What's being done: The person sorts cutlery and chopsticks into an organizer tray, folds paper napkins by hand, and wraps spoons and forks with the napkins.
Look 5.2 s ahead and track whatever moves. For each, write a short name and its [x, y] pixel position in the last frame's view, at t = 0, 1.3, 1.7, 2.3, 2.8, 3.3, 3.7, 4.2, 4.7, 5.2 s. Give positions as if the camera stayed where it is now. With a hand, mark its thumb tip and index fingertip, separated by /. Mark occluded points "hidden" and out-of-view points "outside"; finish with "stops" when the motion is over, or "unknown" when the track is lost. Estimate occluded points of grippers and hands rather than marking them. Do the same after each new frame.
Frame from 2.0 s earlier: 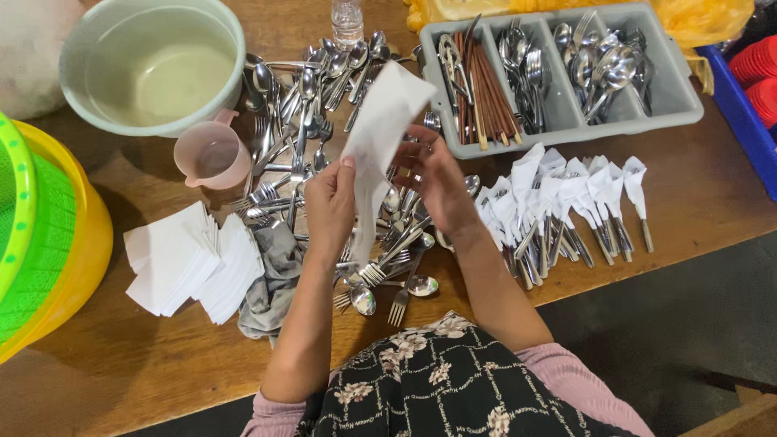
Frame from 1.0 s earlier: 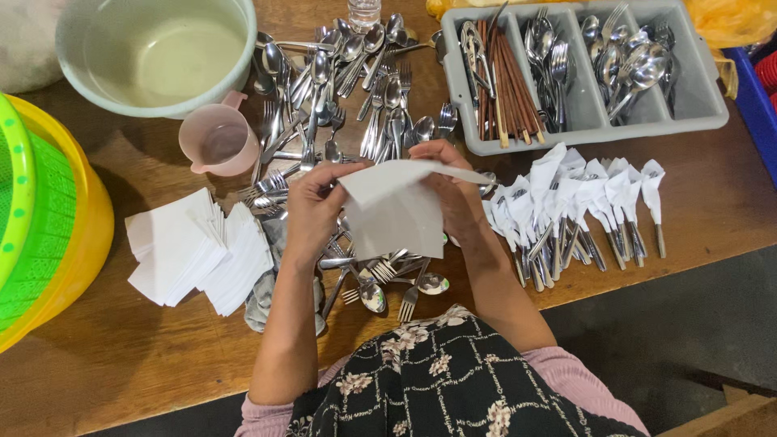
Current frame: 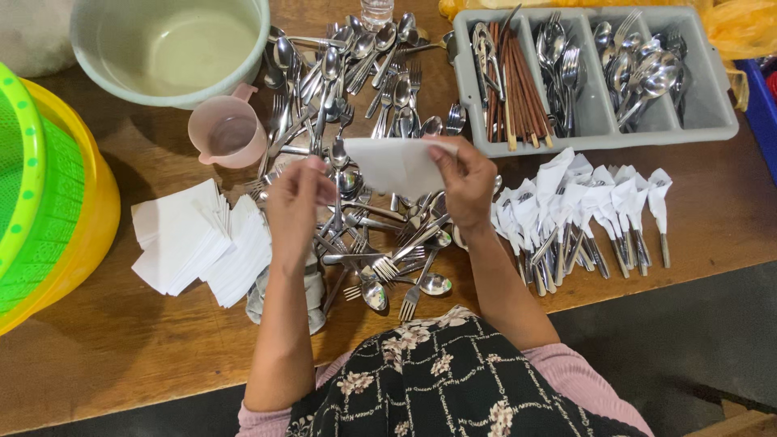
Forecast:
white paper napkin: [395, 165] [361, 131] [368, 148] [327, 177] [315, 179] [271, 160] [265, 171] [331, 180] [343, 176] [345, 154]
steel spoon: hidden hidden hidden [361, 216] [361, 216] [368, 205] [372, 198] [350, 197] [356, 186] [345, 173]
left hand: [317, 161]/[327, 157] [353, 174]/[348, 155] [344, 192]/[340, 169] [328, 199]/[324, 186] [313, 195]/[307, 178] [287, 185]/[269, 167] [280, 190]/[261, 176] [344, 200]/[339, 186] [311, 182]/[328, 179] [342, 177]/[340, 165]
right hand: [432, 150]/[425, 142] [403, 152]/[433, 117] [390, 172]/[394, 149] [383, 161]/[388, 149] [365, 158]/[369, 155] [328, 200]/[345, 193] [366, 177]/[368, 180] [376, 212]/[369, 166] [378, 201]/[376, 192] [370, 201]/[369, 192]

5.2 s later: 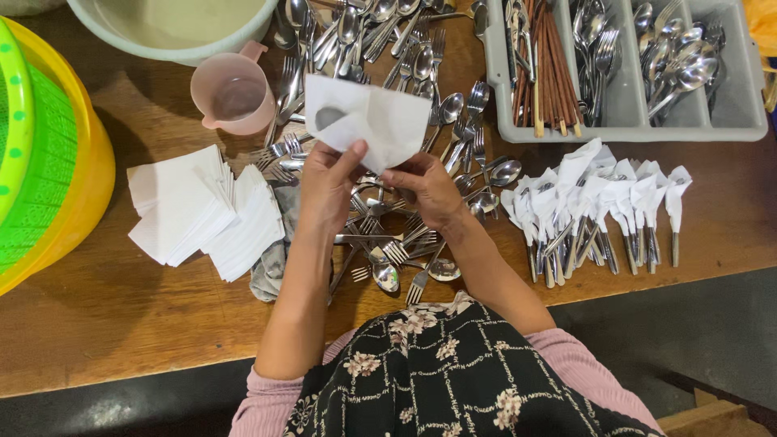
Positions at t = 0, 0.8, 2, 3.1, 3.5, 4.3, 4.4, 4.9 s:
white paper napkin: [364, 121] [311, 133] [345, 119] [356, 114] [340, 104] [349, 103] [346, 100] [350, 79]
steel spoon: [362, 142] [329, 169] [361, 156] [380, 159] [375, 154] [376, 163] [373, 158] [384, 150]
steel fork: hidden [413, 163] [359, 149] [383, 158] [379, 154] [380, 164] [377, 158] [388, 150]
left hand: [360, 147]/[358, 132] [268, 137]/[305, 137] [340, 137]/[336, 119] [374, 147]/[383, 134] [368, 136]/[379, 138] [373, 140]/[386, 146] [368, 139]/[383, 146] [376, 126]/[388, 133]
right hand: [386, 174]/[385, 165] [411, 175]/[410, 180] [401, 184]/[381, 155] [399, 175]/[384, 154] [388, 173]/[390, 160] [388, 179]/[378, 196] [386, 177]/[376, 193] [410, 170]/[405, 191]

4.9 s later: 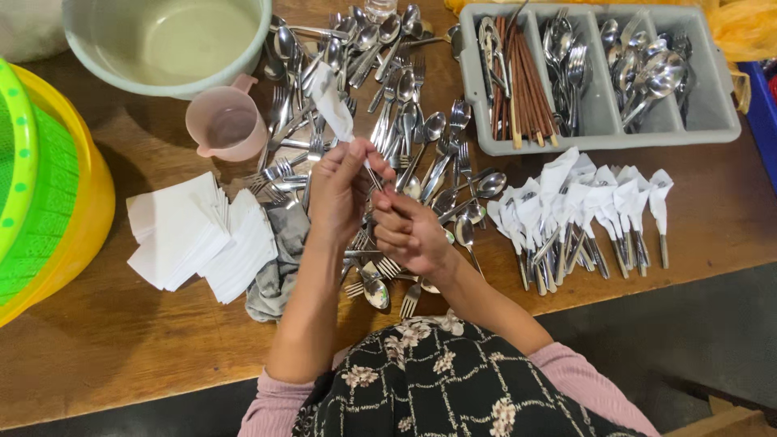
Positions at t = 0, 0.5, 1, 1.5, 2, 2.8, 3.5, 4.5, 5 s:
white paper napkin: [331, 104] [332, 113] [341, 124] [504, 152] [564, 205] stops
steel spoon: [367, 169] [368, 178] [374, 174] [514, 199] hidden hidden hidden hidden hidden
steel fork: [370, 169] [371, 180] [376, 174] [516, 199] hidden hidden hidden hidden hidden
white paper napkin: hidden hidden hidden hidden hidden [169, 231] [248, 186] [353, 161] [372, 189]
left hand: [357, 147]/[369, 152] [363, 158]/[376, 162] [377, 159]/[386, 167] [483, 210]/[488, 198] [430, 194]/[435, 184] [188, 231]/[172, 216] [234, 194]/[243, 184] [351, 176]/[312, 137] [333, 185]/[337, 156]
right hand: [393, 186]/[389, 207] [391, 191]/[376, 207] [388, 191]/[393, 180] [512, 210]/[502, 208] [554, 216]/[566, 218] [295, 208]/[287, 187] [281, 205]/[276, 185] [367, 176]/[372, 175] [393, 169]/[381, 167]

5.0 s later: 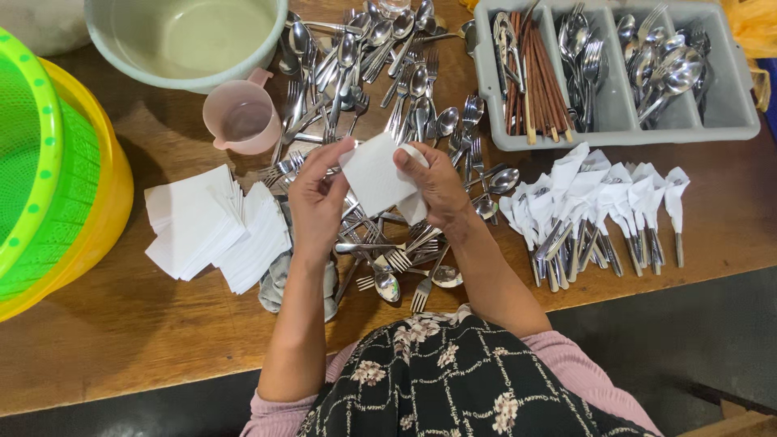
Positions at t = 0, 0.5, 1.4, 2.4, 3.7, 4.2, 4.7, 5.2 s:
white paper napkin: [382, 176] [380, 192] [384, 163] [379, 184] [380, 165] [382, 155] [394, 172] [358, 133]
left hand: [344, 171]/[349, 141] [354, 164]/[350, 164] [382, 182]/[382, 173] [345, 177]/[347, 167] [347, 163]/[376, 174] [351, 183]/[362, 170] [369, 200]/[375, 186] [342, 174]/[349, 162]
right hand: [404, 155]/[392, 155] [375, 165]/[390, 156] [416, 149]/[395, 145] [409, 164]/[408, 145] [394, 178]/[378, 178] [431, 143]/[433, 115] [432, 146]/[432, 151] [426, 176]/[422, 137]

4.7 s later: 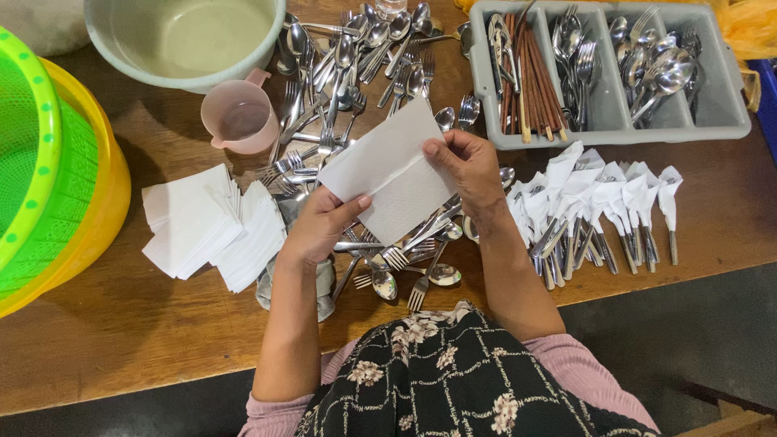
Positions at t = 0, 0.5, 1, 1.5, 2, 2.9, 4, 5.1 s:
white paper napkin: [391, 172] [355, 134] [369, 133] [343, 131] [360, 156] [326, 166] [345, 160] [349, 172]
steel spoon: hidden hidden hidden hidden hidden [409, 161] [370, 182] [361, 190]
left hand: [366, 200]/[372, 187] [340, 175]/[346, 163] [348, 182]/[360, 172] [342, 180]/[345, 164] [329, 196]/[338, 184] [339, 190]/[331, 179] [358, 190]/[351, 180] [350, 180]/[350, 174]
right hand: [429, 146]/[429, 151] [422, 175]/[418, 137] [386, 178]/[375, 172] [399, 147]/[421, 122] [380, 178]/[378, 174] [399, 153]/[414, 159] [394, 197]/[397, 162] [377, 213]/[374, 206]

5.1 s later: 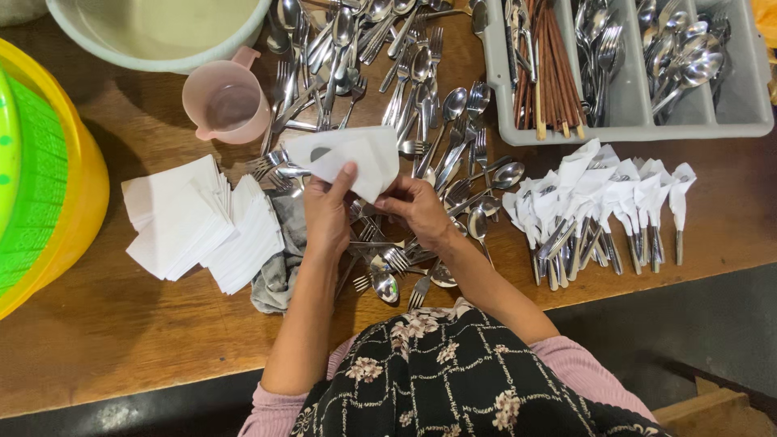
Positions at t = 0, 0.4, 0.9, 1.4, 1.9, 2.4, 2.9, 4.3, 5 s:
white paper napkin: [350, 158] [334, 162] [314, 162] [328, 156] [355, 146] [345, 131] [326, 141] [322, 116] [352, 120]
steel spoon: [362, 177] [349, 191] [338, 193] [348, 184] [364, 179] [362, 167] [364, 178] [366, 165] [379, 177]
steel fork: hidden hidden [468, 133] [433, 126] [374, 178] [360, 159] [368, 177] [370, 165] [382, 178]
left hand: [351, 167]/[350, 160] [324, 165]/[335, 162] [298, 167]/[316, 164] [312, 159]/[326, 159] [327, 151]/[356, 155] [336, 146]/[343, 139] [345, 151]/[347, 135] [359, 151]/[371, 150] [376, 158]/[389, 164]
right hand: [378, 202]/[375, 195] [448, 156]/[446, 151] [437, 151]/[447, 137] [426, 142]/[427, 134] [384, 181]/[376, 169] [387, 189]/[381, 170] [392, 188]/[380, 177] [380, 187]/[375, 181] [397, 191]/[382, 201]

